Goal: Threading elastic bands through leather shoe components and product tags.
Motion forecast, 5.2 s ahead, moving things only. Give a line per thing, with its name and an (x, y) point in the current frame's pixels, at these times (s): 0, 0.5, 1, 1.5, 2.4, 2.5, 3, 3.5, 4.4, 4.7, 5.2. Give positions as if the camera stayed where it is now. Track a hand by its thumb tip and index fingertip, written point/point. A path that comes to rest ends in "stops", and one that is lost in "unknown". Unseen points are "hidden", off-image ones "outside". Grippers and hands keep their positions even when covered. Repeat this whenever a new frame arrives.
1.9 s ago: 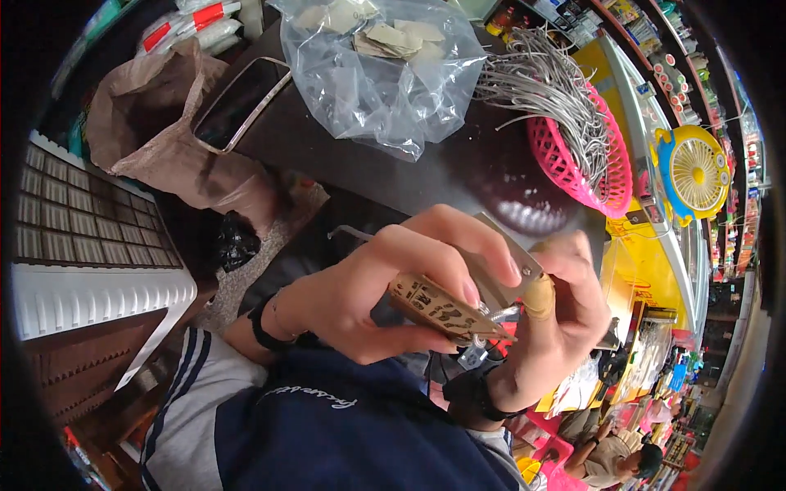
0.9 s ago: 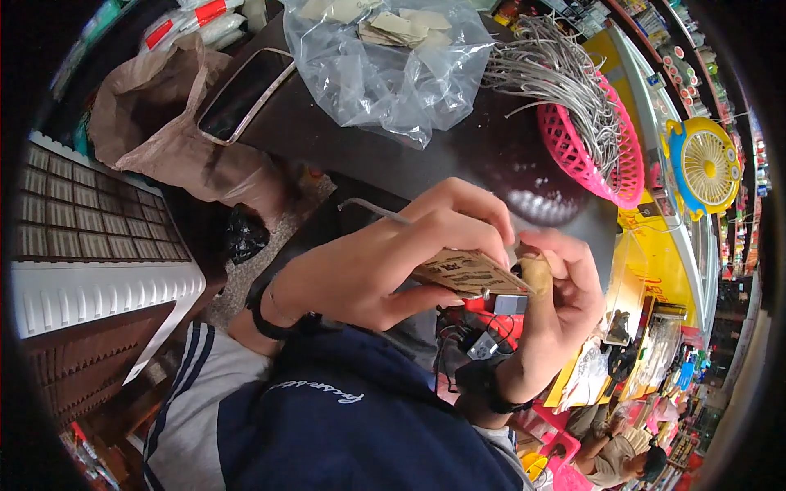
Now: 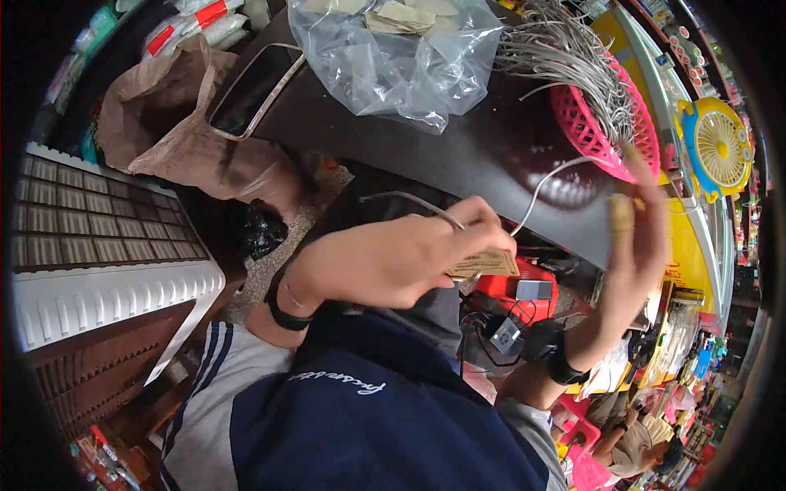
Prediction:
brown printed tag with beige backing piece: (484, 263) (487, 305) (463, 196) (491, 206) (506, 223) (508, 225) (501, 215) (508, 230) (516, 243) (512, 235) (494, 229)
gray elastic cord: (534, 196) (498, 237) (524, 213) (528, 172) (539, 181) (539, 181) (534, 182) (541, 185) (575, 256) (553, 215) (516, 182)
left hand: (446, 288)/(509, 248) (448, 329)/(514, 297) (458, 247)/(491, 182) (484, 255)/(499, 164) (489, 251)/(519, 196) (489, 252)/(521, 197) (482, 248)/(514, 184) (487, 263)/(522, 200) (474, 274)/(509, 259) (476, 271)/(514, 250) (472, 267)/(506, 243)
right hand: (619, 191)/(625, 165) (508, 198)/(486, 201) (634, 221)/(630, 199) (527, 224)/(542, 214) (540, 237)/(551, 229) (542, 234)/(552, 228) (553, 241)/(556, 235) (540, 233)/(550, 231) (699, 265)/(691, 253) (549, 238)/(563, 213) (523, 235)/(522, 200)

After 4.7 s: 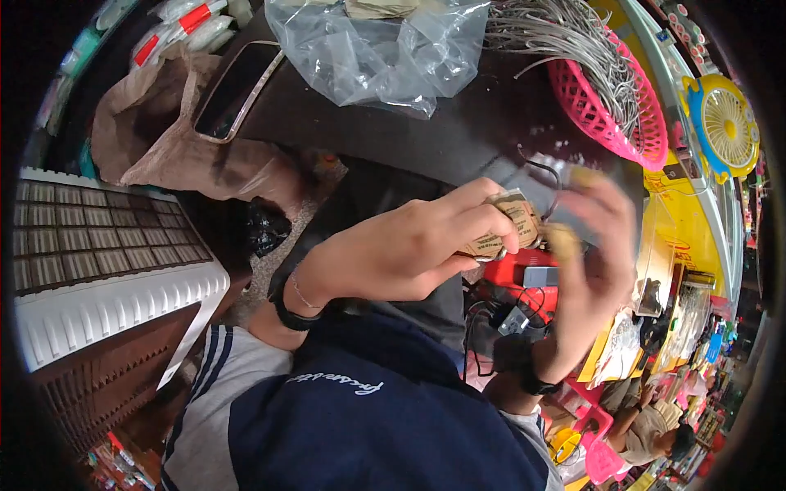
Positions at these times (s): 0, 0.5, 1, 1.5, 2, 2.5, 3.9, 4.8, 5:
brown printed tag with beige backing piece: (508, 226) (489, 220) (477, 187) (486, 196) (474, 193) (493, 211) (466, 179) (476, 188) (481, 195)
gray elastic cord: (553, 203) (510, 168) (527, 187) (538, 190) (528, 185) (548, 184) (519, 172) (528, 180) (531, 185)
left hand: (472, 265)/(511, 242) (467, 262)/(502, 235) (477, 255)/(501, 186) (486, 264)/(514, 199) (478, 266)/(505, 186) (485, 261)/(515, 217) (477, 245)/(494, 176) (481, 254)/(494, 196) (481, 255)/(495, 202)
right hand: (550, 228)/(564, 200) (521, 226)/(517, 188) (515, 230)/(513, 211) (523, 226)/(514, 213) (539, 217)/(552, 200) (536, 213)/(554, 209) (496, 234)/(510, 215) (521, 206)/(519, 194) (536, 205)/(537, 192)

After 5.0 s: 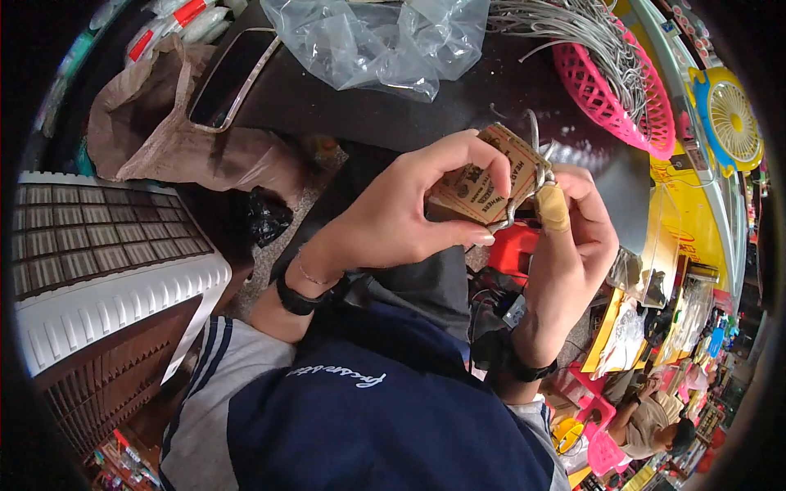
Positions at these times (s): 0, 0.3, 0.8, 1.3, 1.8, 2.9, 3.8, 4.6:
brown printed tag with beige backing piece: (486, 179) (494, 189) (494, 188) (501, 224) (456, 273) (457, 245) (500, 266) (495, 257)
gray elastic cord: (539, 169) (538, 162) (544, 165) (549, 164) (557, 206) (499, 232) (506, 217) (502, 211)
left hand: (486, 243)/(501, 187) (480, 234)/(495, 204) (471, 230)/(486, 201) (493, 232)/(496, 217) (479, 267)/(499, 253) (460, 232)/(477, 225) (484, 223)/(496, 216) (490, 221)/(497, 198)
right hand: (544, 191)/(545, 177) (554, 179)/(557, 169) (568, 181)/(563, 183) (526, 191)/(525, 174) (603, 178)/(594, 153) (518, 255)/(523, 237) (522, 226)/(545, 219) (521, 237)/(521, 213)

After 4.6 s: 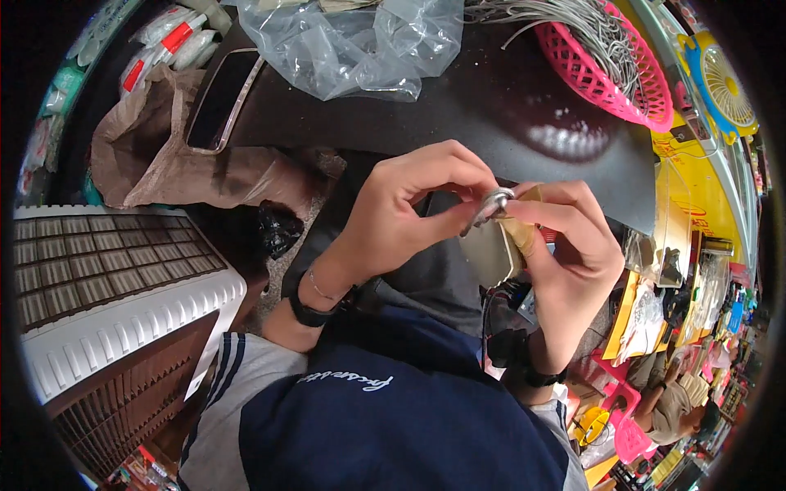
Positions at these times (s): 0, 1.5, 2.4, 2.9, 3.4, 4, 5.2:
brown printed tag with beige backing piece: (491, 252) (430, 281) (431, 251) (631, 254) (685, 255) hidden hidden
gray elastic cord: (494, 204) (422, 160) (394, 202) (479, 202) hidden hidden hidden
left hand: (483, 214)/(488, 190) (388, 112)/(398, 103) (359, 112)/(377, 113) (485, 138)/(461, 120) unknown
right hand: (517, 229)/(512, 203) (441, 267)/(448, 181) (416, 257)/(419, 247) (532, 248)/(539, 235) (690, 255)/(697, 254) (665, 142)/(665, 122) (635, 115)/(635, 113)

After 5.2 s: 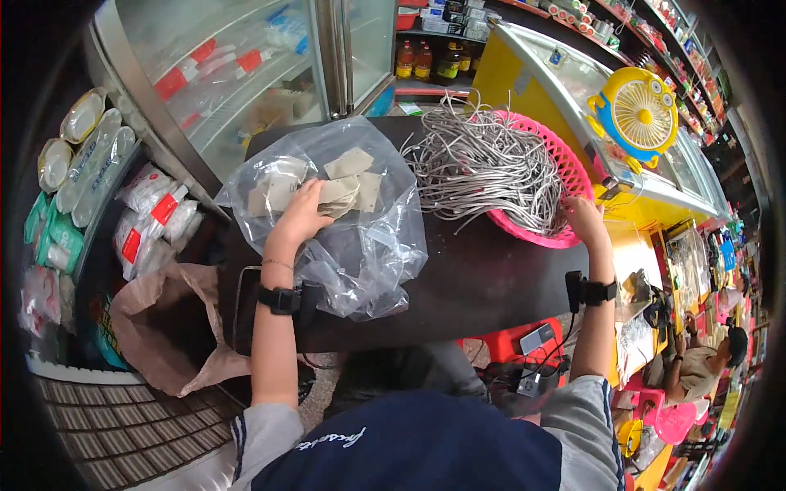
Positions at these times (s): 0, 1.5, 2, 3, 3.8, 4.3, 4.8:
beige punched leather piece: (334, 191) (334, 163) (332, 158) (445, 383) (430, 364) (435, 366) (465, 355)
brown printed tag: hidden (568, 189) (594, 188) (468, 377) (454, 378) (449, 379) (474, 373)
left hand: (330, 217)/(323, 180) (335, 179)/(320, 153) (333, 179)/(316, 148) (451, 410)/(459, 354) (412, 332)/(477, 338) (402, 346)/(465, 347) (444, 381)/(445, 349)
right hand: (564, 213)/(564, 209) (589, 199)/(592, 195) (599, 199)/(600, 197) (483, 380)/(487, 370) (469, 392)/(473, 380) (459, 401)/(462, 374) (465, 393)/(486, 365)

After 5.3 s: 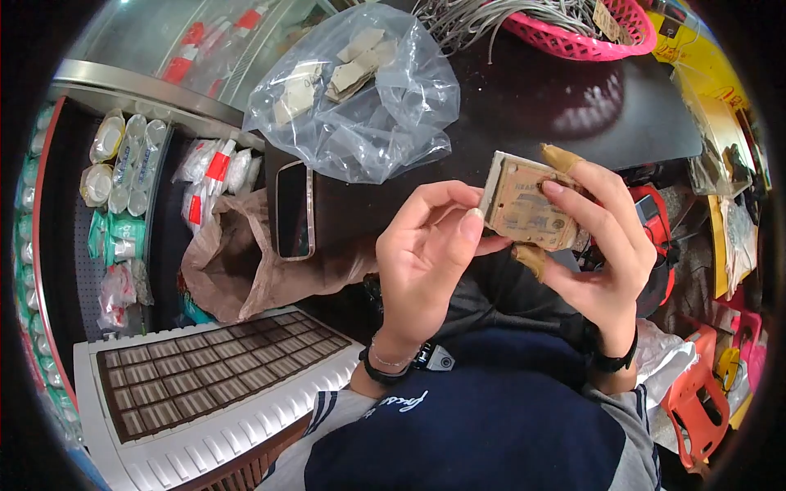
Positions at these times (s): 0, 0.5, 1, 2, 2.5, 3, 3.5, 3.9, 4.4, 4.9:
beige punched leather piece: (499, 184) (491, 187) (491, 188) (493, 181) (486, 188) (485, 181) (483, 181) (483, 177) (482, 175) (487, 170)
left hand: (470, 214)/(478, 191) (468, 217)/(437, 166) (475, 220)/(431, 168) (488, 212)/(434, 173) (480, 209)/(436, 172) (464, 198)/(430, 168) (467, 199)/(438, 172) (478, 203)/(441, 168) (466, 195)/(432, 167) (474, 199)/(429, 171)
right hand: (536, 248)/(551, 187) (544, 248)/(547, 181) (546, 248)/(548, 185) (546, 241)/(550, 180) stops

